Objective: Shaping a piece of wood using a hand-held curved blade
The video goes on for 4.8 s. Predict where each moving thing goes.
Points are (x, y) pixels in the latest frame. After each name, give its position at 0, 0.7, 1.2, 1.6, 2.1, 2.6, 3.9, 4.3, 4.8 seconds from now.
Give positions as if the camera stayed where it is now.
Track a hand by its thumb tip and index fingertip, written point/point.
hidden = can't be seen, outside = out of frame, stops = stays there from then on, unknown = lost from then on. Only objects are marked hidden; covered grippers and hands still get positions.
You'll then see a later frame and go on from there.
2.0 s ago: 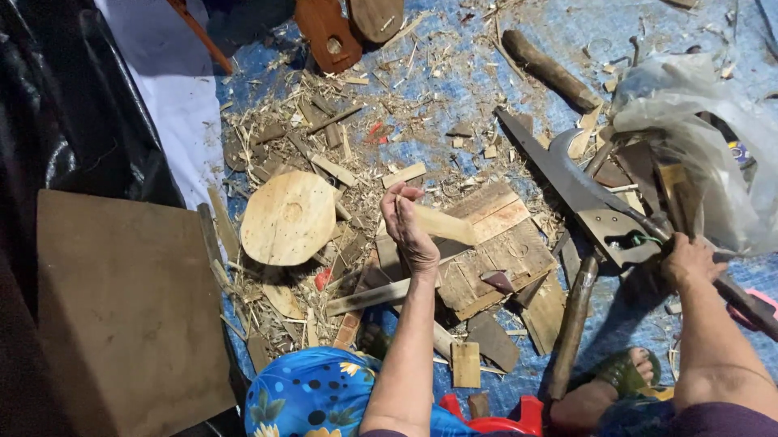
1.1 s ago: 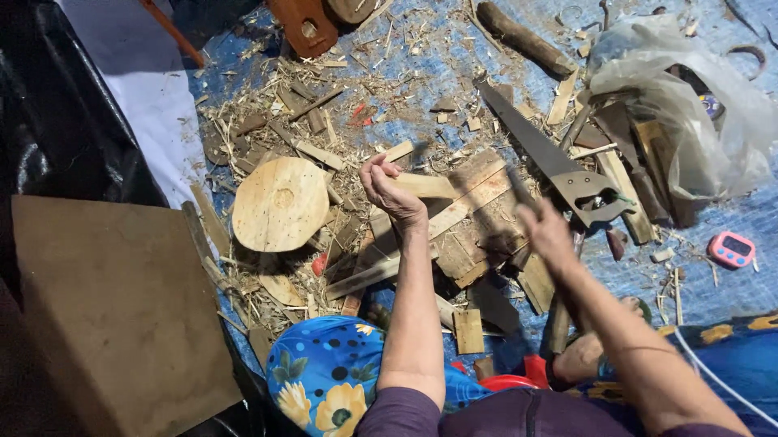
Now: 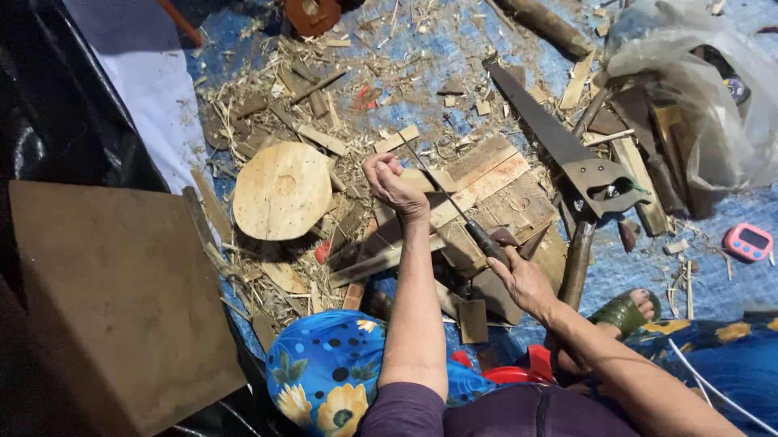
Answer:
left hand: (380, 160)/(393, 156) (376, 163)/(390, 158) (371, 169)/(379, 159) (368, 172)/(369, 156) (364, 179)/(380, 175) (385, 158)/(396, 158) (383, 157)/(395, 155) (384, 159)/(395, 159) (390, 158)/(402, 157)
right hand: (489, 262)/(500, 266) (486, 260)/(497, 267) (493, 258)/(502, 241) (495, 255)/(499, 225) (483, 242)/(490, 224) (482, 244)/(481, 214) (484, 250)/(482, 225) (480, 244)/(477, 217) (479, 244)/(476, 214)

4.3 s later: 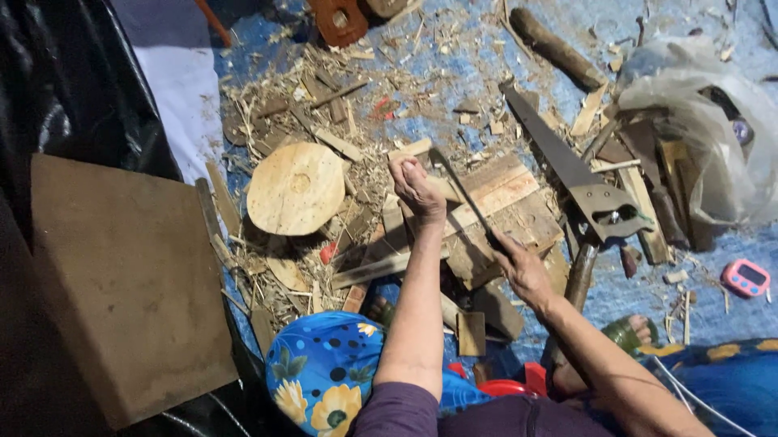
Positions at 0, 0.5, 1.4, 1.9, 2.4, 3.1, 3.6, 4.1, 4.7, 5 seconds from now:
flat pale wooden slat: (435, 185) (437, 184) (440, 191) (416, 178) (474, 214) (448, 186) (413, 154) (414, 150) (417, 156) (419, 159)
long-handled curved billhook blade: (495, 240) (494, 237) (494, 241) (525, 221) (630, 183) (548, 199) (498, 233) (496, 231) (503, 237) (501, 237)
left hand: (407, 163)/(417, 164) (413, 162)/(424, 163) (411, 168)/(420, 167) (343, 164)/(359, 164) (329, 199)/(333, 175) (357, 144)/(381, 135) (359, 114)/(374, 118) (377, 113)/(385, 118) (370, 114)/(378, 120) (371, 117)/(382, 122)
right hand: (493, 254)/(491, 228) (492, 254)/(491, 225) (490, 258)/(490, 228) (508, 237)/(518, 235) (585, 213)/(609, 176) (537, 211)/(541, 193) (498, 248)/(495, 219) (496, 247)/(492, 219) (505, 251)/(500, 226) (501, 253)/(497, 226)

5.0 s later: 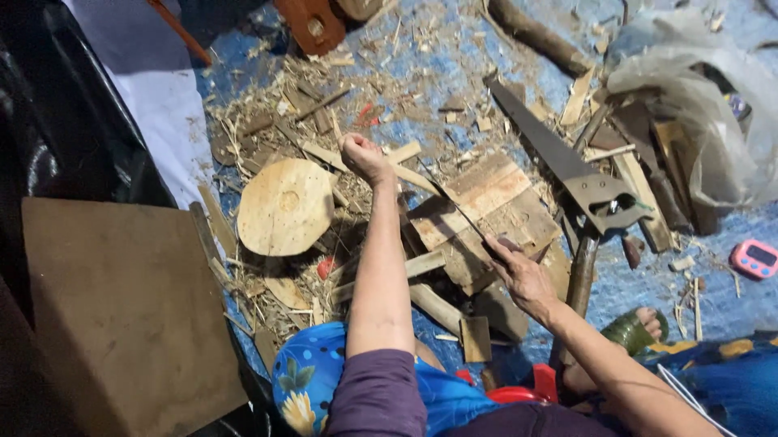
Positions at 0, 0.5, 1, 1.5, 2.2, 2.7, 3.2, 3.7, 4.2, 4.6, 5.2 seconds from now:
flat pale wooden slat: (402, 171) (412, 176) (408, 178) (409, 178) (408, 184) (419, 201) (421, 206) (416, 205) (399, 198) (410, 191) (425, 171)
long-handled curved billhook blade: (491, 248) (480, 251) (478, 248) (476, 247) (486, 242) (487, 250) (484, 255) (476, 251) (493, 238) (478, 240) (474, 239)
left hand: (349, 133)/(361, 137) (350, 134)/(362, 138) (342, 146)/(354, 150) (341, 142)/(355, 150) (370, 159)/(379, 160) (394, 178)/(412, 184) (384, 183)/(404, 203) (379, 182)/(398, 204) (362, 187)/(374, 183) (392, 160)/(398, 167) (437, 150)/(428, 161)
right hand: (492, 264)/(486, 236) (482, 266)/(475, 239) (484, 270)/(474, 239) (488, 267)/(473, 236) (490, 261)/(489, 232) (484, 269)/(480, 242) (485, 264)/(480, 242) (474, 259)/(467, 236) (492, 249)/(487, 229) (479, 250)/(474, 231) (475, 250)/(470, 232)

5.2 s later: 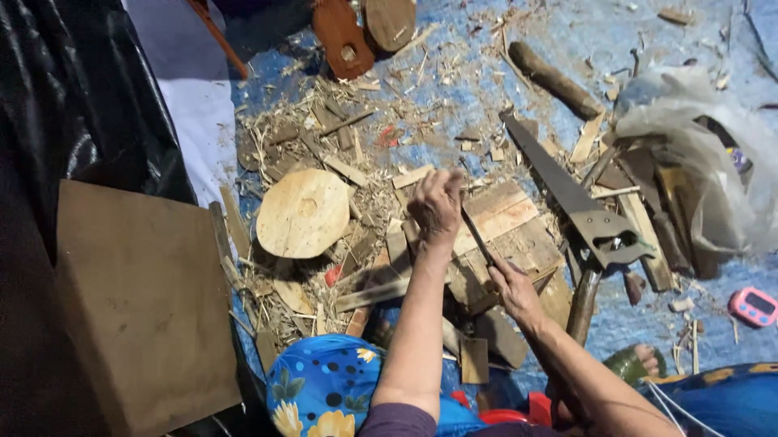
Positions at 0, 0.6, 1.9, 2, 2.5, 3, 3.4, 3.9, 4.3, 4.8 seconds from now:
flat pale wooden slat: (451, 191) (451, 200) (463, 201) (461, 195) (456, 192) (452, 188) (451, 190) (451, 189) (448, 187) (442, 183)
left hand: (464, 172)/(454, 182) (460, 179)/(450, 180) (472, 191)/(466, 185) (465, 181)/(464, 175) (461, 181)/(453, 167) (451, 174)/(445, 164) (449, 173)/(443, 171) (454, 172)/(450, 169) (441, 165)/(441, 164) (436, 163)/(432, 166)

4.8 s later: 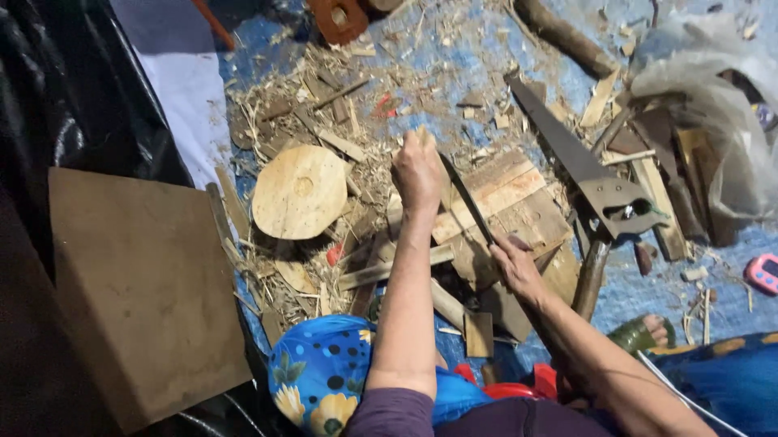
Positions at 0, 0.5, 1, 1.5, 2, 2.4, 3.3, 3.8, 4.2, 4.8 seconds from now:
flat pale wooden slat: (438, 160) (434, 162) (435, 168) (436, 164) (466, 186) (482, 202) (449, 184) (442, 172) stops
long-handled curved billhook blade: (490, 239) (489, 234) (490, 239) (517, 209) (602, 174) (599, 178) (500, 225) (497, 228) stops
left hand: (431, 140)/(427, 143) (427, 143)/(423, 149) (429, 142)/(425, 145) (388, 156)/(361, 146) (389, 184)/(375, 174) (420, 214)/(393, 160) (451, 171)/(435, 171) (440, 177)/(430, 177) (441, 183)/(434, 178) (444, 173)/(434, 191)
right hand: (493, 250)/(487, 233) (492, 243)/(485, 227) (497, 251)/(487, 235) (512, 223)/(510, 204) (581, 189)/(611, 153) (577, 190)/(603, 152) (495, 234)/(489, 218) (495, 237)/(488, 218) (493, 239)/(488, 223) (492, 237)/(488, 232)

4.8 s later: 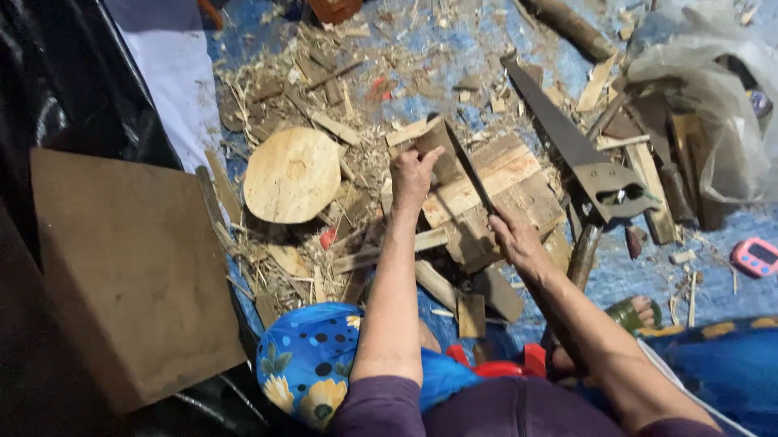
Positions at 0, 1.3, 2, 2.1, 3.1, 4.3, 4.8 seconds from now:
left hand: (442, 152)/(431, 171) (447, 169)/(439, 173) (442, 171)/(435, 176) stops
right hand: (489, 218)/(484, 213) (497, 232)/(493, 212) (484, 232)/(478, 210) (490, 230)/(485, 210) stops

